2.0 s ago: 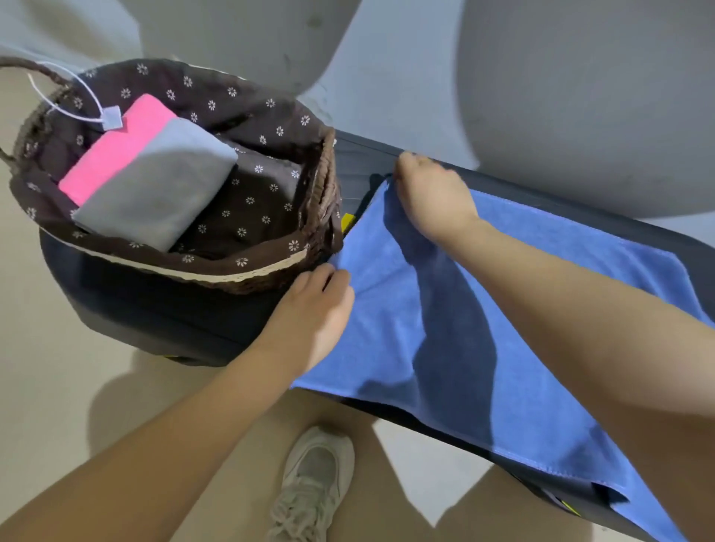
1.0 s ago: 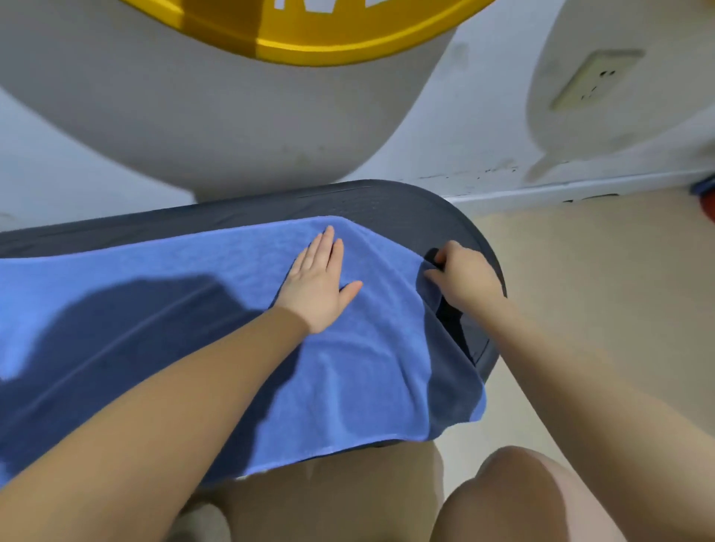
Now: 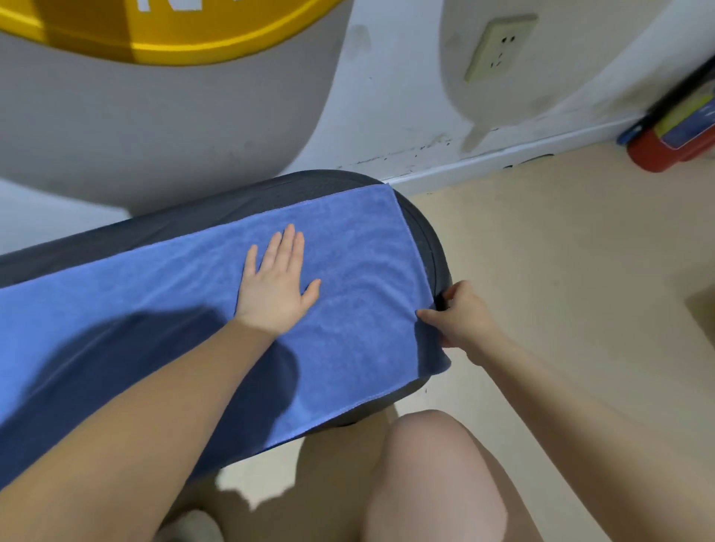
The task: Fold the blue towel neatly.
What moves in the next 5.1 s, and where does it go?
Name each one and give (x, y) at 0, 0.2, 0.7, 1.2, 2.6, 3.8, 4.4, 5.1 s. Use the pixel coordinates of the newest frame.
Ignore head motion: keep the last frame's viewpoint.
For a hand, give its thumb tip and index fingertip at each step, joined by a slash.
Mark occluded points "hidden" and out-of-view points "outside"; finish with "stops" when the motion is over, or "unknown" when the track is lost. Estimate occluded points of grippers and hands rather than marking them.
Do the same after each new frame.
blue towel: (190, 318) (192, 334) (210, 328) (235, 317) (207, 341) (136, 379) (148, 395) (148, 383)
left hand: (319, 274)/(299, 229) (390, 311)/(387, 262) (415, 344)/(400, 270) (459, 323)/(444, 311) (318, 287)/(326, 303) (28, 417)/outside outside (10, 484)/outside
right hand: (417, 311)/(440, 304) (419, 329)/(433, 332) (468, 333)/(475, 335) (453, 252)/(441, 253) (330, 150)/(330, 148) (81, 216)/(60, 226) (21, 271)/(21, 275) (12, 268)/(36, 249)

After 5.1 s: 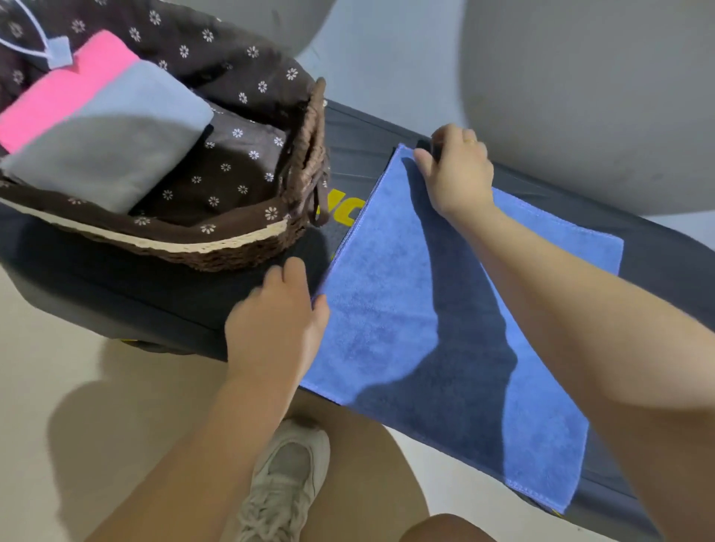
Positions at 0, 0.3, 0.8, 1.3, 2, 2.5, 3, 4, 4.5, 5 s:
blue towel: (452, 324) (454, 323) (442, 317) (474, 273) (510, 284) (505, 293) (500, 296) (497, 302) (498, 306) (526, 391)
left hand: (310, 312)/(291, 295) (403, 263)/(422, 249) (436, 164)/(424, 156) (437, 114)/(453, 82) (359, 293)/(327, 283) (348, 294)/(322, 282) (338, 287)/(319, 269) (341, 294)/(317, 265) (334, 291)/(325, 269) (319, 326)/(345, 358)
right hand: (424, 147)/(438, 142) (573, 228)/(572, 219) (614, 246)/(612, 249) (636, 199)/(665, 177) (583, 337)/(574, 321) (551, 417)/(570, 408) (602, 452)/(587, 438) (602, 468)/(579, 431) (613, 456)/(590, 428) outside

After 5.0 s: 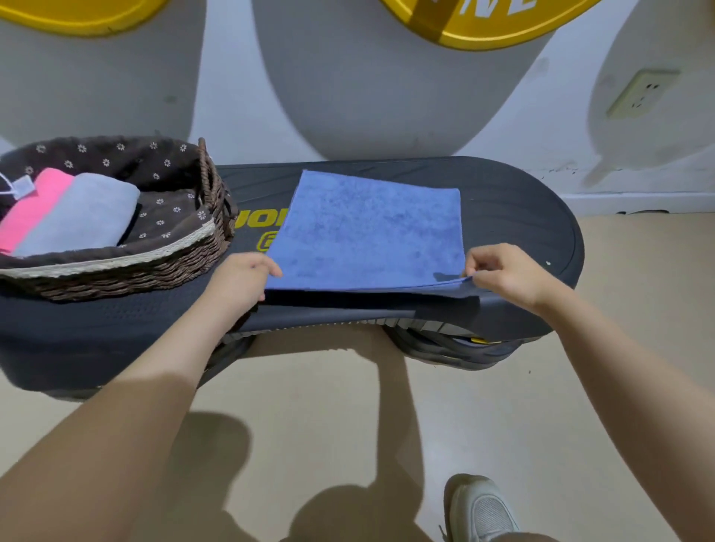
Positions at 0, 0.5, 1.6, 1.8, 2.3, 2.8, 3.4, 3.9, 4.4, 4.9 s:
blue towel: (374, 235) (375, 244) (381, 229) (376, 221) (373, 224) (378, 225) (423, 236) (393, 228) (382, 238) (382, 239)
left hand: (259, 269)/(281, 276) (284, 247)/(272, 264) (317, 185)/(294, 163) (367, 205)/(360, 181) (375, 228)/(352, 190) (397, 236)/(366, 194) (464, 257)/(467, 222) (375, 221)/(372, 222) (350, 237)/(350, 222) (389, 253)/(352, 201)
right hand: (474, 276)/(478, 283) (473, 252)/(468, 256) (464, 191)/(469, 191) (384, 213)/(384, 194) (440, 231)/(455, 210) (434, 235)/(444, 236) (497, 211)/(489, 211) (389, 224)/(384, 230) (385, 246)/(395, 206) (394, 218)/(404, 192)

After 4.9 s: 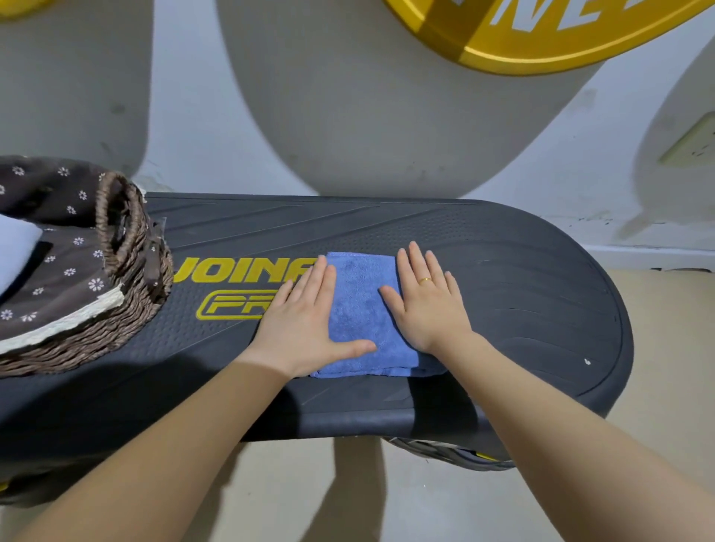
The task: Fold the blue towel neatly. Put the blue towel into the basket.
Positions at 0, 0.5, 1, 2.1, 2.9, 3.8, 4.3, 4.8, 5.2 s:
blue towel: (366, 313) (383, 314) (381, 311) (331, 312) (337, 303) outside outside outside outside
left hand: (371, 345)/(331, 257) (391, 326)/(380, 273) (392, 347)/(373, 281) (336, 337)/(332, 258) (344, 334)/(321, 255) outside outside outside outside
right hand: (384, 283)/(401, 247) (427, 321)/(421, 307) (408, 307)/(406, 308) (332, 282)/(352, 249) (328, 323)/(360, 293) outside (7, 230)/outside (41, 230)/(52, 209) outside/(48, 260)

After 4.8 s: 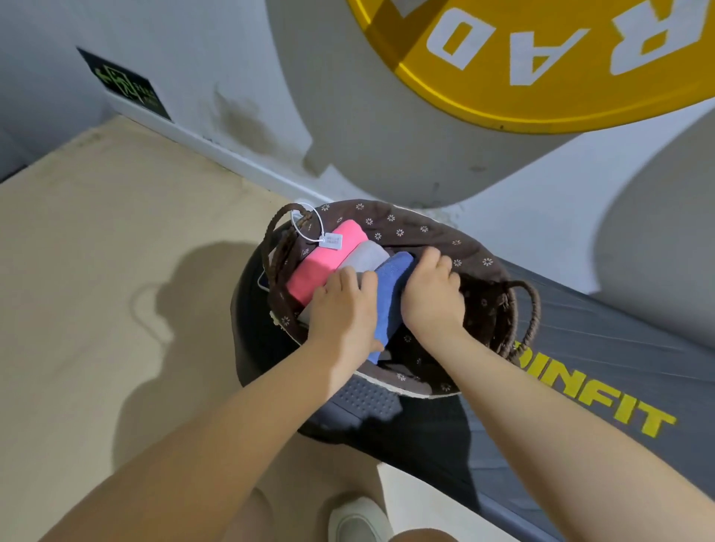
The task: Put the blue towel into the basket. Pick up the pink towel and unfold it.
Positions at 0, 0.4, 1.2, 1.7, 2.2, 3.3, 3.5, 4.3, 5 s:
left hand: (378, 346)/(359, 289) (355, 272)/(346, 249) (313, 284)/(308, 261) (355, 301)/(363, 255) (456, 305)/(440, 295) unknown
right hand: (420, 281)/(427, 261) (380, 281)/(404, 296) (375, 297)/(421, 258) (369, 310)/(400, 270) (557, 271)/(522, 266) unknown

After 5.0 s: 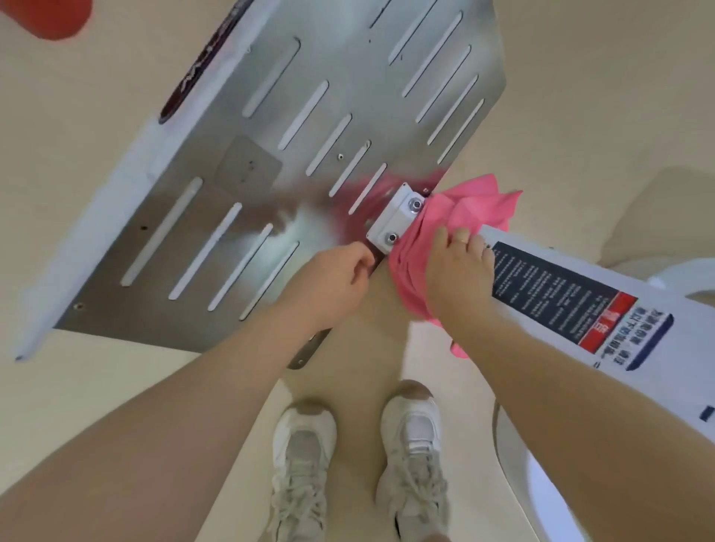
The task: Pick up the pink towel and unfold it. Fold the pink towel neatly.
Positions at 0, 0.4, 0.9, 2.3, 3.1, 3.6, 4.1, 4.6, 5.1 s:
pink towel: (447, 240) (411, 243) hidden hidden hidden outside outside outside outside
left hand: (360, 259)/(370, 259) (371, 261)/(377, 246) unknown
right hand: (450, 249)/(450, 241) (437, 259)/(411, 260) unknown

